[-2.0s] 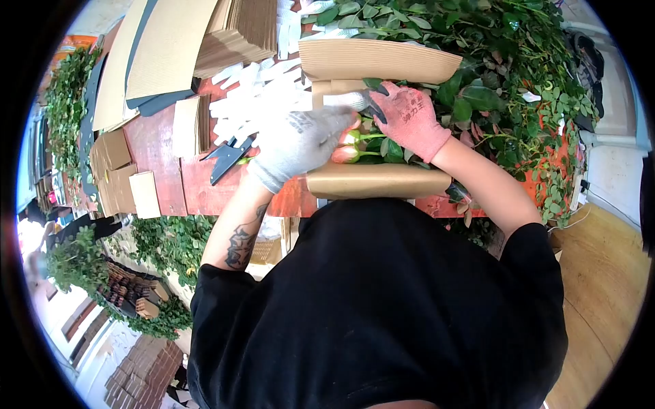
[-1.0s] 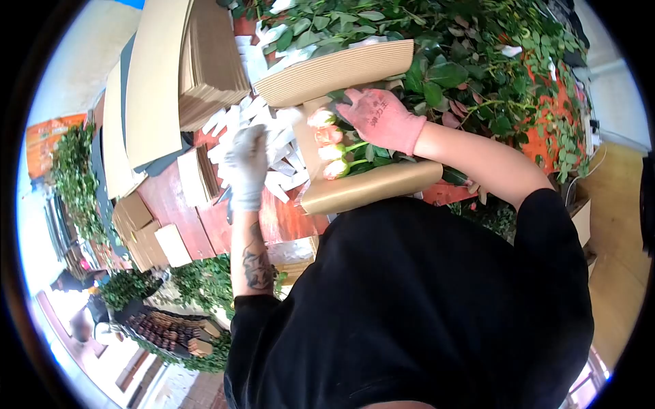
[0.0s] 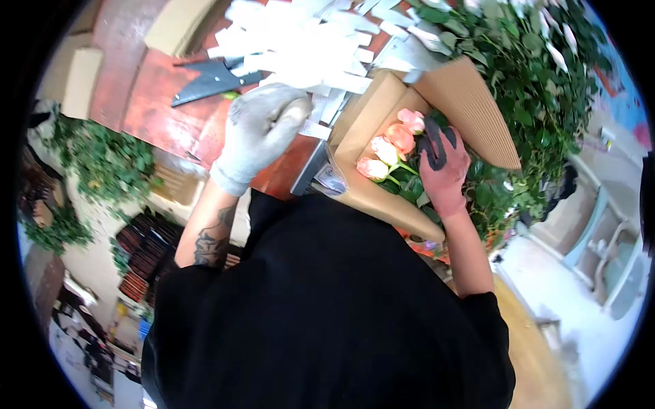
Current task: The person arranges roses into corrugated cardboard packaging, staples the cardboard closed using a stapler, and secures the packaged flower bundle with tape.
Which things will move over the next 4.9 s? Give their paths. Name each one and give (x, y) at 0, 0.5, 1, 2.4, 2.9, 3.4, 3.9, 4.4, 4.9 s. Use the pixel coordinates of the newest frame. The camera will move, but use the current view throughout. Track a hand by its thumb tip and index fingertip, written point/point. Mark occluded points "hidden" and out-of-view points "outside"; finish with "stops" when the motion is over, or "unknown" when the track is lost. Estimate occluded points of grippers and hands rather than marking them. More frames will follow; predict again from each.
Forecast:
pink rose: (412, 122) (434, 139) (421, 133) hidden hidden hidden hidden hidden hidden
leafy rose with sleeved bud: hidden hidden hidden hidden (458, 52) (617, 267) (636, 205) hidden hidden
leafy rose with sleeved bud: hidden hidden hidden hidden hidden hidden hidden (501, 52) (640, 177)
left hand: (302, 108)/(304, 107) (298, 151)/(288, 143) (295, 141)/(291, 138) (422, 192)/(431, 140) (418, 193)/(428, 142) (420, 193)/(428, 143) (421, 190)/(424, 139) (418, 192)/(423, 139) unknown
right hand: (424, 150)/(432, 127) (419, 149)/(430, 127) (427, 151)/(432, 128) (444, 173)/(452, 154) (464, 72)/(459, 62) (616, 288)/(622, 286) unknown

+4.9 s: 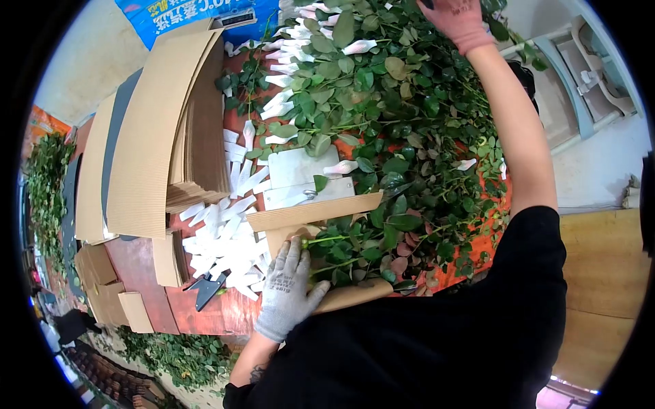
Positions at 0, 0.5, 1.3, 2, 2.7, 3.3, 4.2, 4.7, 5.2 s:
leafy rose with sleeved bud: (450, 8) (332, 155) hidden hidden hidden hidden hidden hidden hidden
long-stemmed pink rose: hidden hidden hidden hidden hidden (371, 95) (497, 22) (571, 43) (550, 82)
right hand: outside (377, 77)/(374, 51) (423, 9)/outside (391, 111)/(377, 96) outside (385, 105)/(379, 99) (493, 42)/(498, 32) (550, 48)/(557, 44) (589, 56)/(591, 48)

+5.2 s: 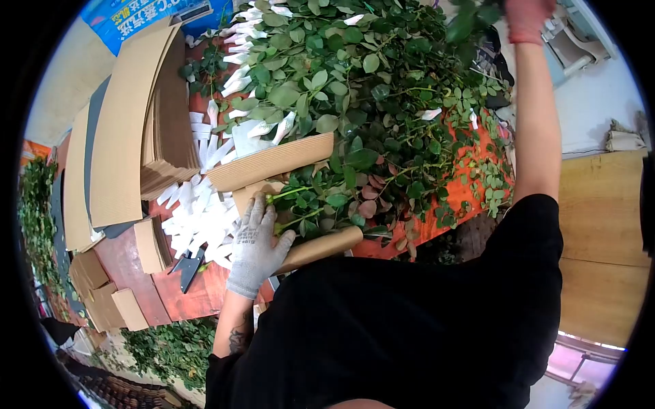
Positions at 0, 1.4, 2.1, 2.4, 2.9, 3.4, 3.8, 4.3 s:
long-stemmed pink rose: (491, 10) (273, 198) (482, 87) (543, 53) (271, 183) stops
white mesh bud sleeve: hidden (259, 201) (460, 83) (532, 32) (258, 185) (257, 186) (260, 187) (251, 190)
left hand: (290, 236)/(268, 208) (290, 235)/(271, 214) (292, 236)/(269, 205) (292, 236)/(271, 209) (289, 236)/(266, 212) (237, 208)/(237, 203) (248, 188)/(248, 190) (233, 201)/(234, 204)
right hand: outside (287, 174)/(278, 164) (484, 105)/(474, 77) (546, 80)/(553, 55) (295, 189)/(274, 177) (289, 183)/(273, 173) (285, 185)/(277, 175) (287, 182)/(278, 172)

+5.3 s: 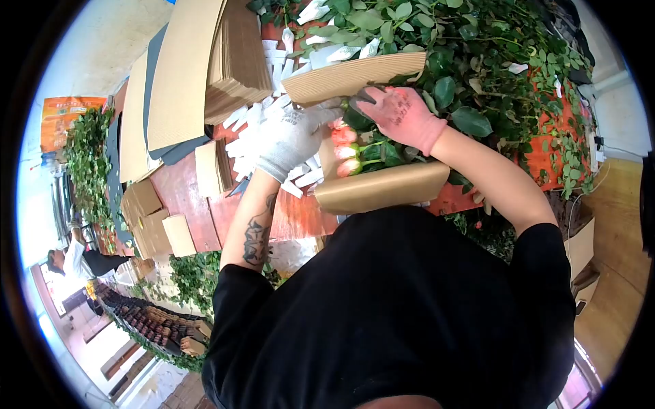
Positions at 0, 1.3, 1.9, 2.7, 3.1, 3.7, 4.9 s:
small cardboard strip: (208, 169) (208, 169) (208, 169) (208, 169) (208, 169) (185, 181) (345, 107)
long-stemmed pink rose: (350, 105) (340, 112) (325, 111) hidden hidden hidden hidden
left hand: (319, 125)/(341, 108) (349, 152)/(341, 119) (311, 214)/(303, 197) (318, 119)/(300, 99) (284, 138)/(269, 123) (195, 196)/(178, 198) (316, 109)/(318, 122)
right hand: (378, 122)/(364, 108) (378, 165)/(379, 153) (417, 177)/(403, 144) (367, 149)/(345, 136) (378, 144)/(356, 123) (375, 139)/(346, 117) (357, 115)/(349, 109)

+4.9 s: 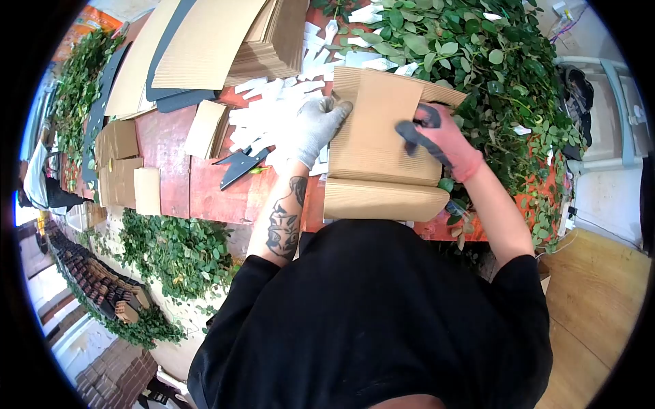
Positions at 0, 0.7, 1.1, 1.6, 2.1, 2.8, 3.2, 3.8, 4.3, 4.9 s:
black stapler: (241, 165) (241, 165) (241, 165) (241, 165) (246, 181) (233, 128) (291, 82) (270, 89) (264, 171) (259, 173)
small cardboard strip: (387, 115) (375, 141) (372, 137) (369, 144) stops
left hand: (347, 106)/(341, 119) (347, 162)/(337, 131) (363, 199)/(368, 168) (268, 156)/(254, 136) (232, 195)/(239, 172) (238, 145)/(222, 109) (298, 97)/(271, 64) (275, 97)/(250, 69) (266, 191)/(266, 160) (322, 127)/(336, 101)
right hand: (399, 127)/(390, 118) (391, 135)/(399, 131) (388, 138)/(404, 126) (388, 148)/(375, 122) (378, 149)/(369, 119) (382, 150)/(372, 118) (381, 153)/(375, 125) (381, 153)/(372, 121) (383, 154)/(374, 125) (426, 64)/(425, 63)

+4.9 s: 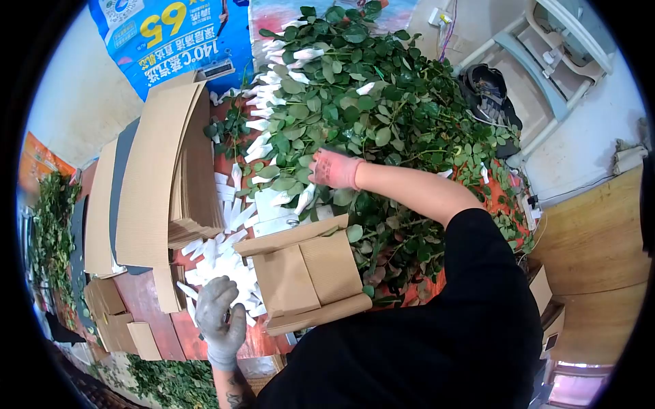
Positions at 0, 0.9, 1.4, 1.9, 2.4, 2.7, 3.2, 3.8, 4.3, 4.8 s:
bunch of sleeved roses: (312, 182) (319, 166) (332, 110) (305, 144) (585, 148) (632, 159) (324, 270) (305, 275) stops
left hand: (235, 306)/(233, 289) (292, 191)/(295, 182) (269, 183)/(270, 168) (266, 140)/(281, 136) (188, 178)/(225, 166) (246, 295)/(246, 265) (233, 329)/(232, 310) (269, 295)/(270, 276) (278, 285)/(275, 280) (278, 290)/(281, 279)
right hand: (320, 178)/(319, 177) (337, 170)/(322, 153) (337, 124)/(328, 105) (327, 155)/(311, 119) (582, 136)/(587, 130) (623, 153)/(631, 145) (358, 267)/(332, 247) (338, 303)/(327, 283) (332, 298)/(318, 291) (326, 306)/(311, 294)

